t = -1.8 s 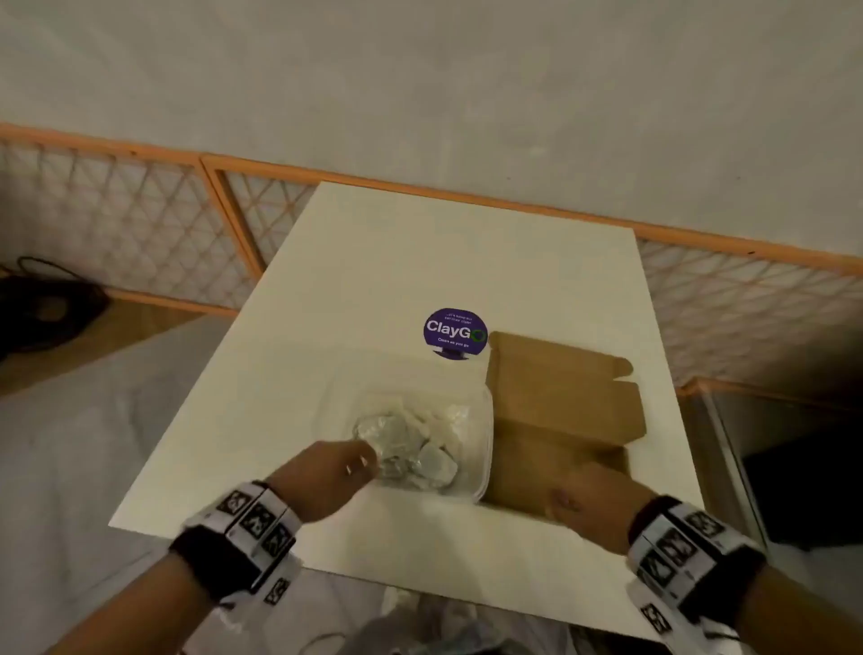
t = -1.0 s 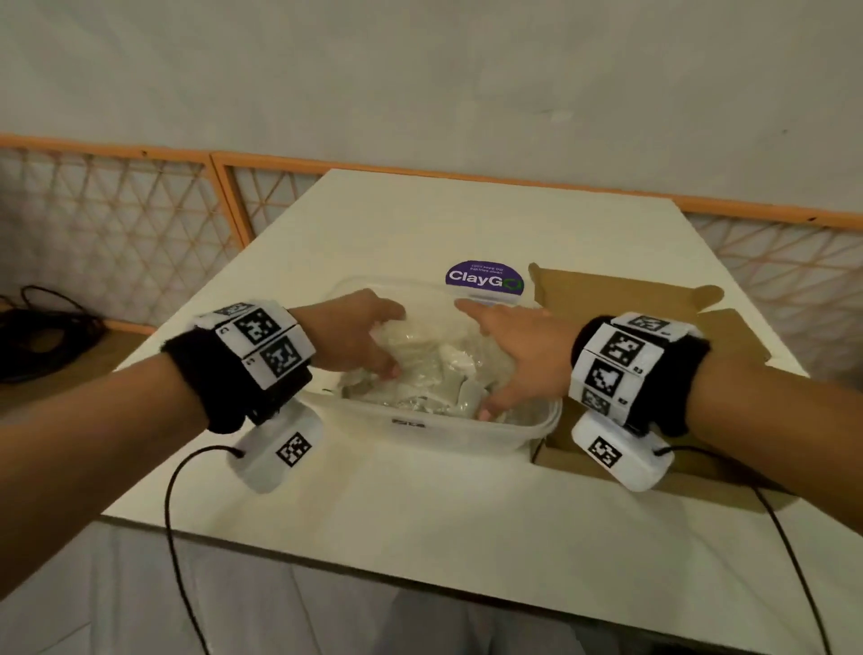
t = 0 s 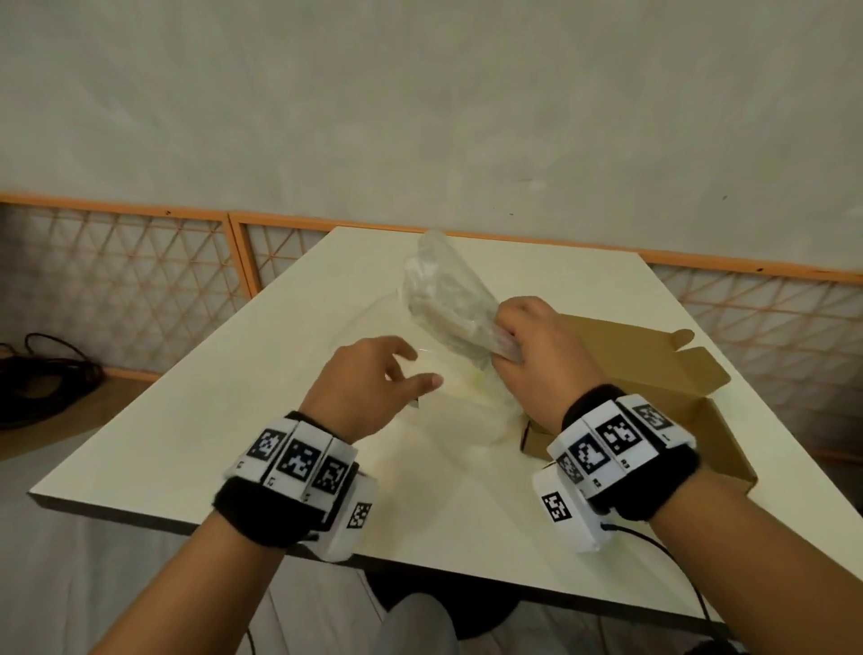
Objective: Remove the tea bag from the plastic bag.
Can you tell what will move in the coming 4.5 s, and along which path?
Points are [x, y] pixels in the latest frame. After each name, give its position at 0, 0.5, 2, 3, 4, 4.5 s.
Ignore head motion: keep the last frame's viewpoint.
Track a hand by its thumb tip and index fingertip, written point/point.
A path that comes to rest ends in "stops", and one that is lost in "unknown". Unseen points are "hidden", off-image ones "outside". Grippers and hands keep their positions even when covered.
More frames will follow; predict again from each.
left hand: [445, 370]/[419, 362] [418, 325]/[424, 288] [428, 325]/[427, 328] [408, 266]/[413, 298] [402, 294]/[433, 292] [425, 313]/[433, 298]
right hand: [494, 350]/[490, 345] [476, 319]/[490, 314] [510, 314]/[496, 293] [458, 309]/[506, 294] [496, 312]/[483, 306] unknown

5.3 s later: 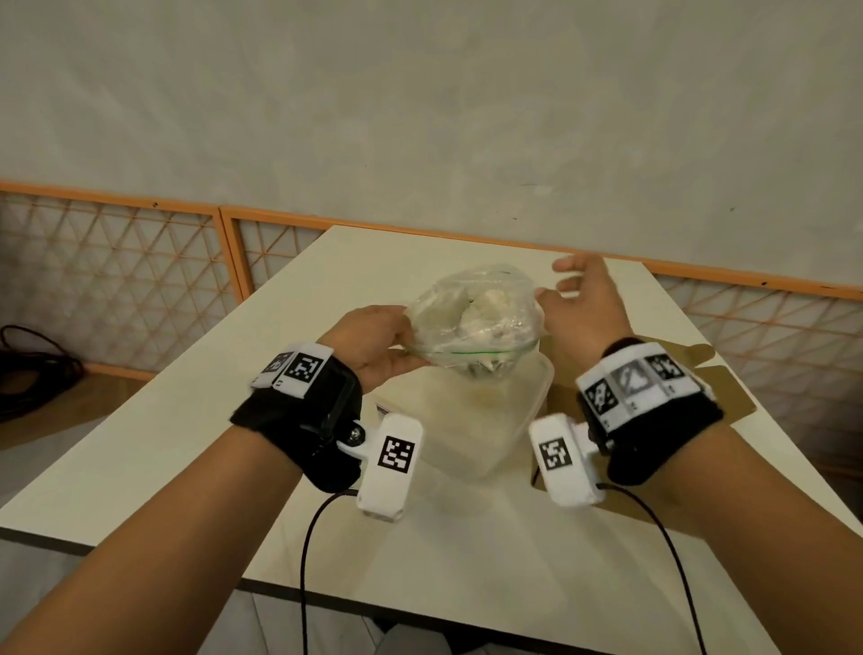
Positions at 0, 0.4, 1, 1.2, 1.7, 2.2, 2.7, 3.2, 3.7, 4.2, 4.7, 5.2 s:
clear zip bag with green seal: [476, 320] [471, 348] [460, 343] [454, 342] [463, 353] [479, 359] [476, 364] [449, 386] stops
bunch of tea bags: hidden hidden hidden hidden [479, 315] [487, 317] [495, 311] [493, 298] [418, 321] [411, 331] [390, 320] [407, 324]
left hand: [413, 342]/[436, 319] [418, 352]/[429, 328] [412, 353]/[436, 309] [423, 315]/[446, 313] [426, 322]/[442, 330] [454, 352]/[468, 317] [436, 358]/[447, 314] [418, 366]/[418, 348] [421, 273]/[451, 293] [424, 307]/[433, 311] [393, 304]/[399, 302] [405, 278]/[423, 294]
right hand: [538, 281]/[548, 268] [473, 309]/[468, 298] [468, 317]/[461, 309] [456, 319]/[461, 300] [478, 316]/[458, 295] [475, 321]/[469, 309] [470, 324]/[470, 311] [476, 307]/[477, 297] [398, 337]/[400, 308] [417, 328]/[413, 278] [438, 364]/[441, 345] [439, 278]/[443, 274]

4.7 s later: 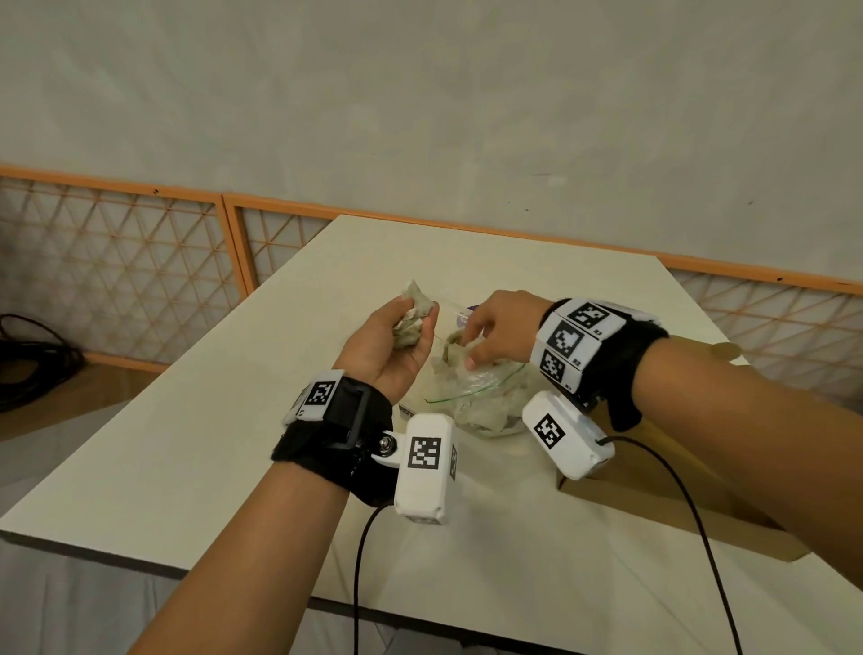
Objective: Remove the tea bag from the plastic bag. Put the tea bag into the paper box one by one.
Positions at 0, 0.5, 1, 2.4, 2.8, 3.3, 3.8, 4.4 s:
brown paper box: [670, 446] [670, 446] [670, 446] [673, 418] [708, 434] [687, 441] [707, 534] [700, 538]
bunch of tea bags: [411, 316] [430, 321] [422, 314] [584, 269] [650, 321] [591, 433] [534, 493] [524, 499]
left hand: [415, 299]/[421, 297] [429, 273]/[446, 289] [427, 298]/[429, 299] [582, 244]/[589, 240] [651, 291]/[662, 290] [613, 421]/[590, 390] [531, 458]/[538, 447] [517, 453]/[538, 456]
right hand: [461, 363]/[463, 343] [466, 274]/[470, 269] [460, 366]/[477, 354] [605, 459]/[606, 439] [603, 481]/[581, 435] [663, 521]/[624, 496] outside [565, 505]/[568, 499]

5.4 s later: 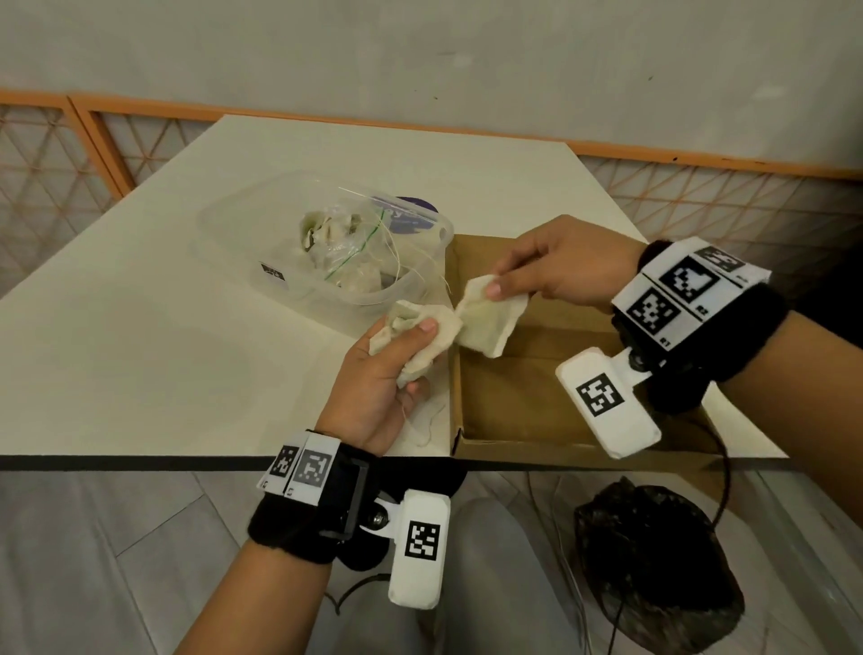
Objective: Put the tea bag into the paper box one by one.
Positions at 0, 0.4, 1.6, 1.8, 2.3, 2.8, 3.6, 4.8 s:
bunch of tea bags: [414, 338] [410, 337] [411, 338] [411, 344] [412, 344] [403, 346] [417, 351] [395, 342]
white tea bag: [489, 316] [497, 354] [475, 346] stops
left hand: [436, 324]/[434, 314] [421, 317]/[421, 311] [425, 316]/[434, 316] [427, 316]/[439, 320] [434, 325]/[438, 322] [412, 310]/[423, 318] [408, 313]/[433, 316] [403, 329]/[410, 303]
right hand: [484, 288]/[483, 285] [484, 329]/[485, 327] [421, 349]/[420, 307] [430, 321]/[425, 293] [431, 317]/[435, 272] [448, 306]/[451, 300] [407, 379]/[398, 337] [451, 317]/[432, 312]

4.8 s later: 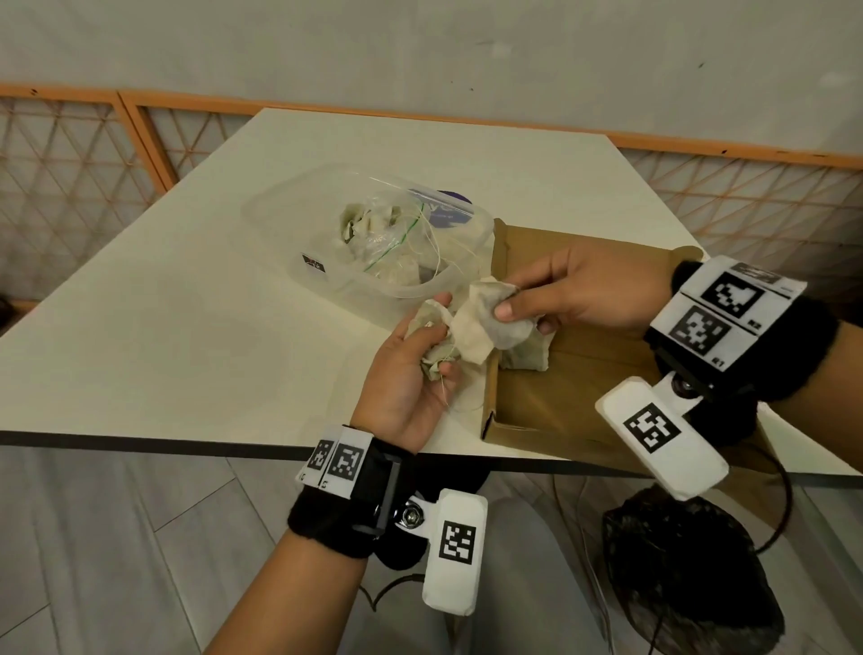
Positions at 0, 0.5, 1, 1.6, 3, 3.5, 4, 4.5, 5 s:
white tea bag: [494, 316] [488, 334] [490, 334] [497, 330] [514, 346] [525, 341] stops
white tea bag with string: hidden hidden hidden hidden [468, 301] [492, 313] [540, 329] [587, 364] [699, 347]
left hand: [442, 325]/[450, 298] [464, 313]/[474, 306] [472, 324]/[474, 315] [488, 328]/[483, 331] [451, 305]/[460, 314] [474, 302]/[484, 319] [477, 317]/[486, 323] [453, 305]/[466, 307] [433, 300]/[447, 304]
right hand: [495, 314]/[475, 308] [482, 315]/[480, 316] [484, 316]/[475, 309] [484, 307]/[473, 301] [512, 329]/[509, 321] [495, 293]/[497, 287] [536, 296]/[533, 288] [575, 334]/[572, 332] [678, 316]/[687, 319]

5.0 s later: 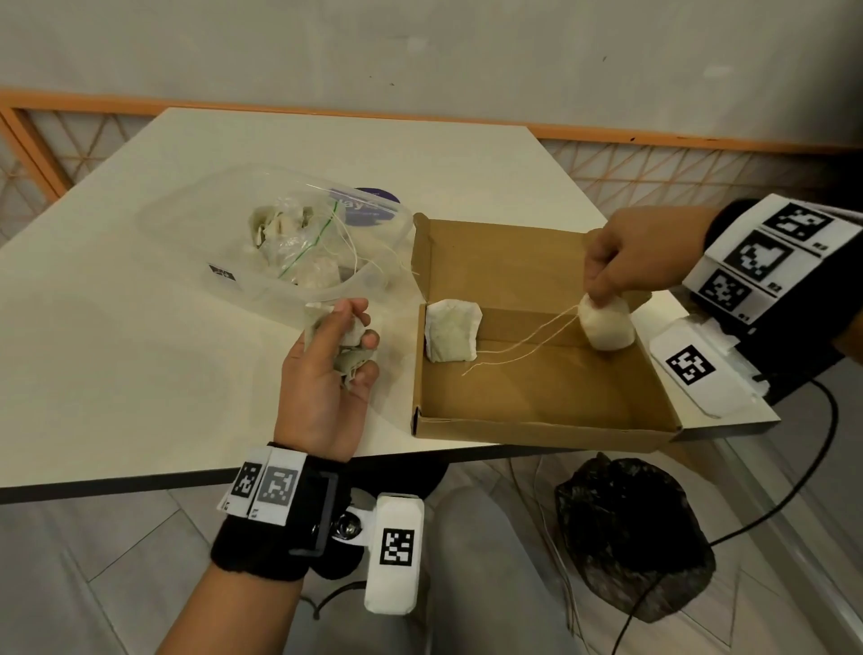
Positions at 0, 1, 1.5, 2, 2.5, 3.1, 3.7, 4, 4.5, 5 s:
bunch of tea bags: [340, 340] [347, 346] [354, 347] [372, 353] [376, 346] [365, 348] [354, 352] [353, 351] [356, 351] [369, 344]
white tea bag with string: [605, 323] [515, 364] [495, 332] [481, 341] stops
white tea bag: hidden hidden hidden hidden [365, 302] [372, 295] [454, 257] [446, 354] [446, 337] [446, 337]
left hand: [348, 301]/[364, 303] [345, 302]/[362, 304] [349, 302]/[371, 303] [368, 317]/[401, 312] [362, 302]/[392, 305] [365, 308]/[372, 295] [345, 309]/[363, 302] [350, 310]/[365, 304] [348, 309]/[366, 305] [373, 335]/[375, 289]
right hand: [587, 296]/[595, 298] [505, 335]/[504, 329] [490, 301]/[491, 296] [377, 319]/[384, 288] [370, 289]/[397, 304] [374, 300]/[391, 302] [441, 268]/[454, 261] [441, 341]/[450, 344] [460, 302]/[464, 289] [375, 288]/[392, 292]

